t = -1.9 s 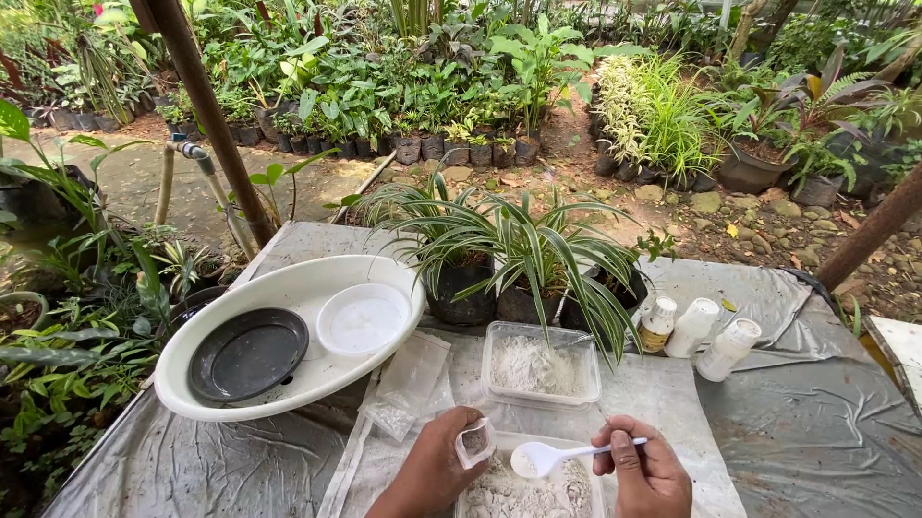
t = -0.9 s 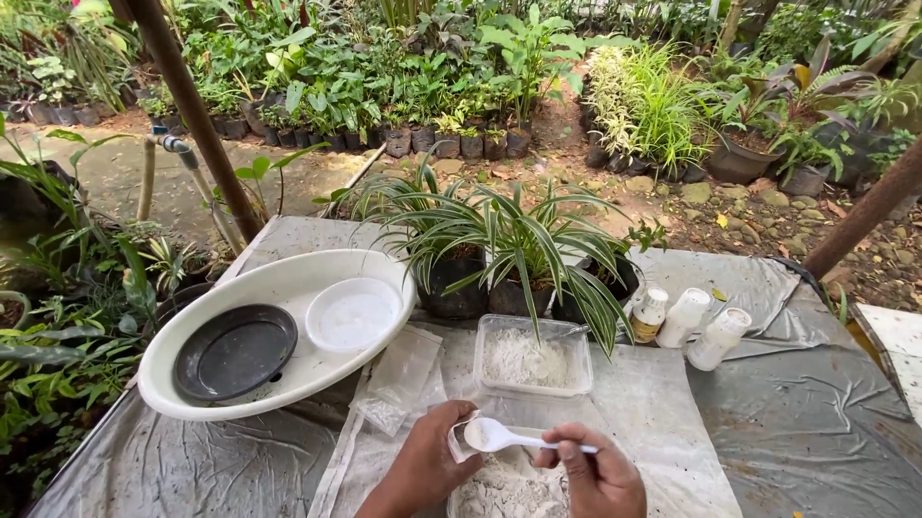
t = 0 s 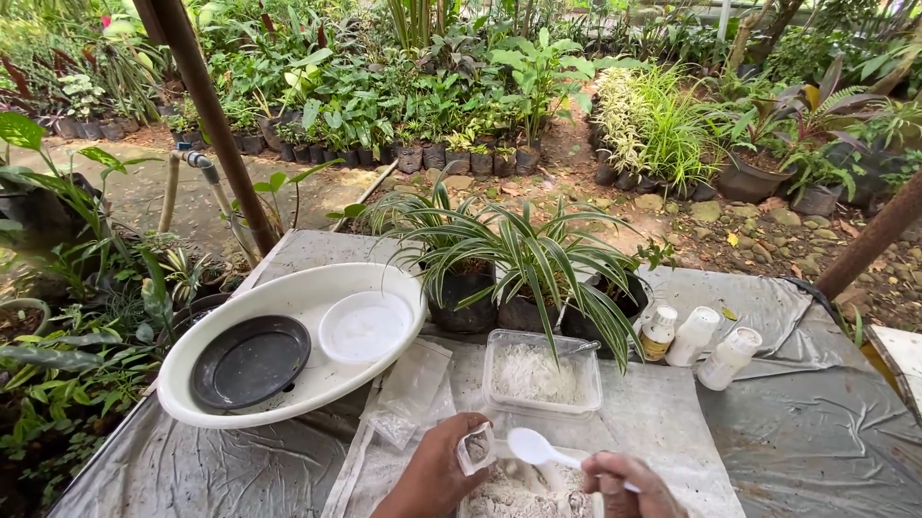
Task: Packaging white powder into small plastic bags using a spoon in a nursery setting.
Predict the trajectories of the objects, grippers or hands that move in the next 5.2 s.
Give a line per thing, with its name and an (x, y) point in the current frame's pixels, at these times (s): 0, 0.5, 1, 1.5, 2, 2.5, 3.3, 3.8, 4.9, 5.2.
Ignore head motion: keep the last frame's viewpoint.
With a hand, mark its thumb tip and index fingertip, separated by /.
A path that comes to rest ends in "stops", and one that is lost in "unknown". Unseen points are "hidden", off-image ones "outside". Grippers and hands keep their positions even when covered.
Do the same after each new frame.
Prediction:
white plastic spoon: (555, 456) (527, 468) (554, 465) (540, 458) (501, 466) (557, 462) (532, 467) (566, 462) (491, 470) (571, 468)
left hand: (488, 479)/(490, 427) (492, 480)/(492, 429) (487, 480)/(490, 430) (487, 482)/(489, 430) (486, 482)/(490, 426) (488, 477)/(487, 434) (494, 478)/(493, 432) (491, 478)/(488, 434) (491, 488)/(491, 419) (487, 485)/(483, 448)
right hand: (609, 487)/(600, 463) (548, 470)/(544, 459) (601, 452)/(592, 435) (596, 466)/(588, 446) (513, 516)/(513, 497) (598, 488)/(599, 463) (559, 465)/(554, 449) (631, 449)/(620, 431) (516, 509)/(509, 498) (616, 464)/(608, 444)

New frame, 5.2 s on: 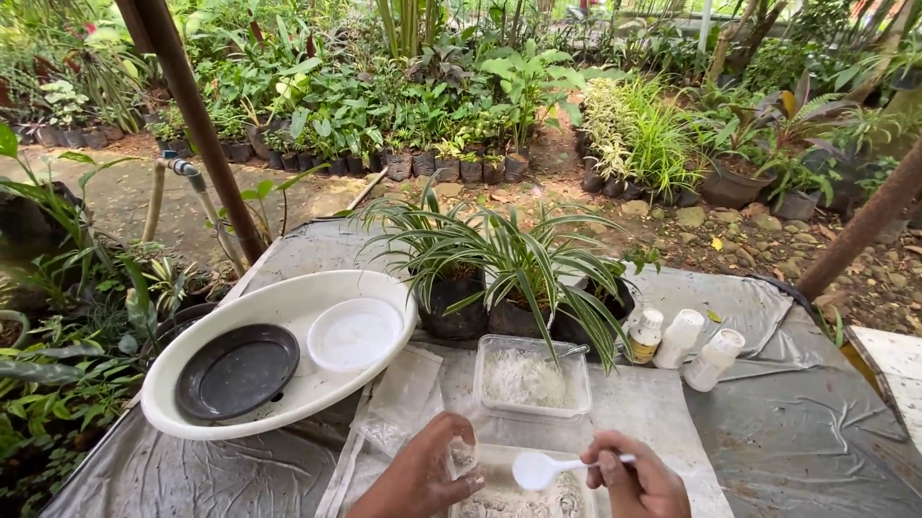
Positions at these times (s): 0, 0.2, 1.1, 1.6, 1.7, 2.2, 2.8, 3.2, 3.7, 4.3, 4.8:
small clear plastic bag: (462, 459) (454, 458) (437, 455) (437, 452) (437, 452) (437, 454) (435, 454) (443, 434) (452, 432) (447, 444) (454, 448)
left hand: (478, 488)/(474, 450) (478, 466)/(474, 449) (425, 434)/(427, 435) (419, 430)/(418, 435) (419, 426)/(418, 432) (423, 427)/(422, 435) (426, 427)/(425, 434) (399, 425)/(421, 399) (453, 474)/(455, 411) (460, 472)/(466, 444) (465, 473)/(467, 448)
right hand: (605, 463)/(597, 444) (588, 458)/(582, 448) (441, 494)/(442, 457) (455, 465)/(459, 456) (453, 450)/(459, 439) (449, 469)/(454, 461) (445, 469)/(450, 463) (455, 450)/(465, 455) (455, 455)/(462, 458) (553, 473)/(570, 440) (573, 476)/(580, 459)

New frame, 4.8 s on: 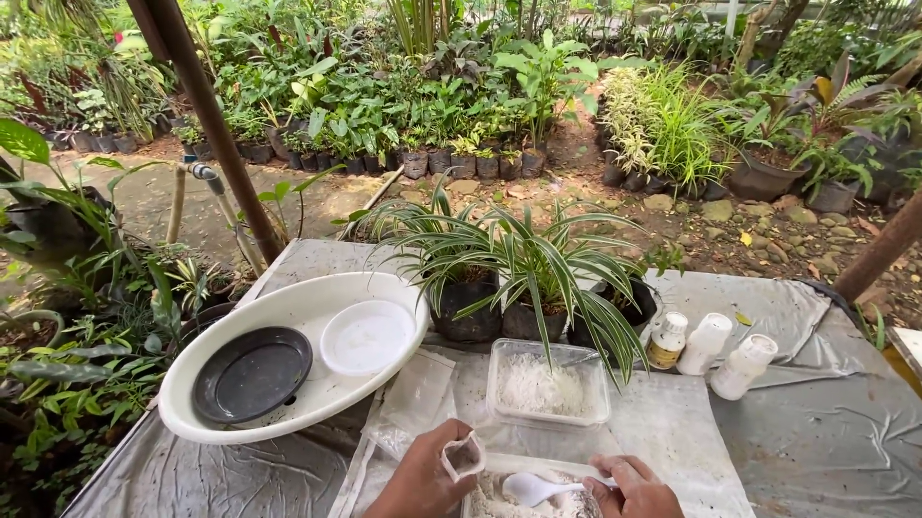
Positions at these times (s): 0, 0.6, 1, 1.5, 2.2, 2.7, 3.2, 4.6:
white plastic spoon: (555, 488) (515, 470) (537, 469) (542, 470) (555, 474) (537, 475) (536, 476) (490, 504)
small clear plastic bag: (462, 456) (464, 457) (465, 457) (466, 458) (466, 465) (465, 467) (467, 469) (471, 476)
left hand: (474, 482)/(476, 456) (472, 486)/(475, 452) (472, 481)/(472, 449) (473, 481)/(470, 446) (477, 486)/(472, 454) (474, 495)/(474, 456) (476, 494)/(475, 459) (482, 502)/(482, 456)
right hand: (588, 484)/(596, 466) (544, 447)/(536, 454) (577, 461)/(572, 445) (576, 461)/(578, 451) (580, 465)/(578, 456) (577, 471)/(575, 463) (566, 475)/(565, 468) (534, 492)/(532, 480)

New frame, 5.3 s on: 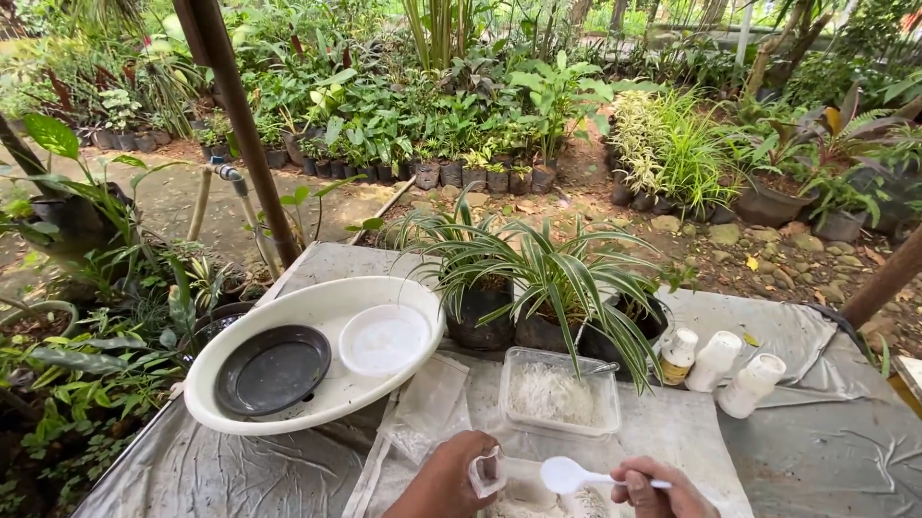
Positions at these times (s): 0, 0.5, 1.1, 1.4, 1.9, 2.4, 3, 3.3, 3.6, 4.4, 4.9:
white plastic spoon: (594, 478) (542, 490) (568, 493) (564, 500) (581, 484) (530, 492) (552, 500) (554, 500) (584, 485) (587, 486) (569, 496)
right hand: (629, 481)/(620, 473) (563, 491)/(561, 484) (603, 484)/(599, 472) (597, 489)/(594, 477) (646, 481)/(636, 466) (571, 509)/(557, 503) (577, 494)/(572, 482) (578, 492)/(571, 484) (634, 473)/(622, 460) (631, 482)/(621, 470) (599, 483)/(590, 472)

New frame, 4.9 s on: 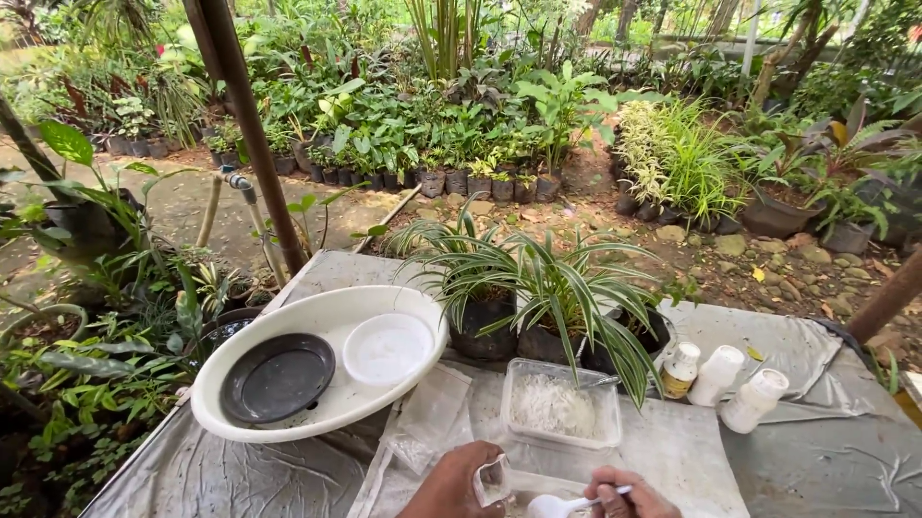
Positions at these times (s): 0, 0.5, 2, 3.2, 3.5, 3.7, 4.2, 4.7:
white plastic spoon: (572, 505) (573, 505) (526, 499) (582, 498) (571, 493) (538, 500) (604, 498) (565, 507)
right hand: (603, 493)/(594, 481) (601, 491)/(595, 477) outside/(544, 509) (632, 489)/(618, 473) (634, 491)/(623, 474) outside/(558, 505) (650, 498)/(638, 487) (591, 502)/(586, 487)

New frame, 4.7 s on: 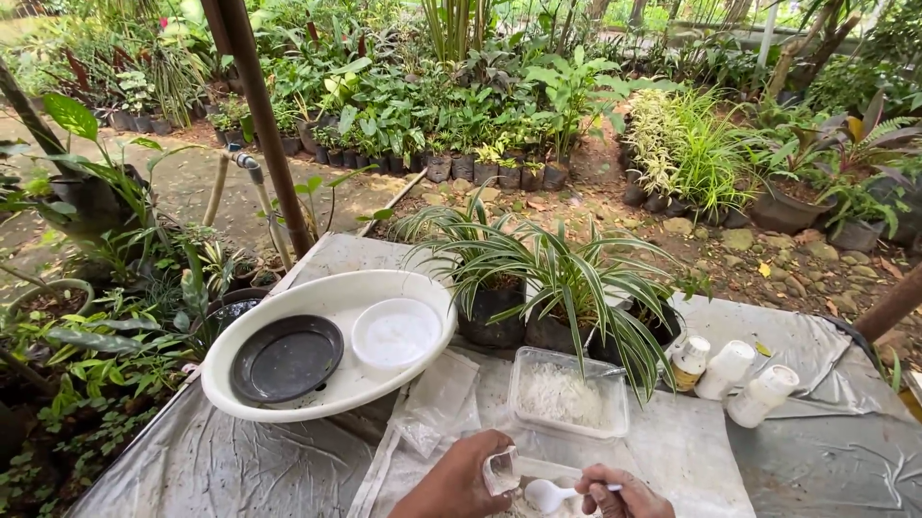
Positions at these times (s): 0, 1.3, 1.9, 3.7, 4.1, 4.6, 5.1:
white plastic spoon: (568, 494) (567, 500) (564, 495) (568, 494) (552, 495) (569, 495) (583, 481)
left hand: (508, 509)/(514, 453) (514, 508)/(517, 460) (512, 509)/(518, 453) (505, 479)/(513, 460) (505, 505)/(513, 462) stops
right hand: (593, 489)/(588, 475) (595, 492)/(588, 477) (591, 488)/(585, 475) (608, 502)/(596, 501) (587, 493)/(582, 477) (607, 488)/(600, 469) (643, 474)/(632, 457)

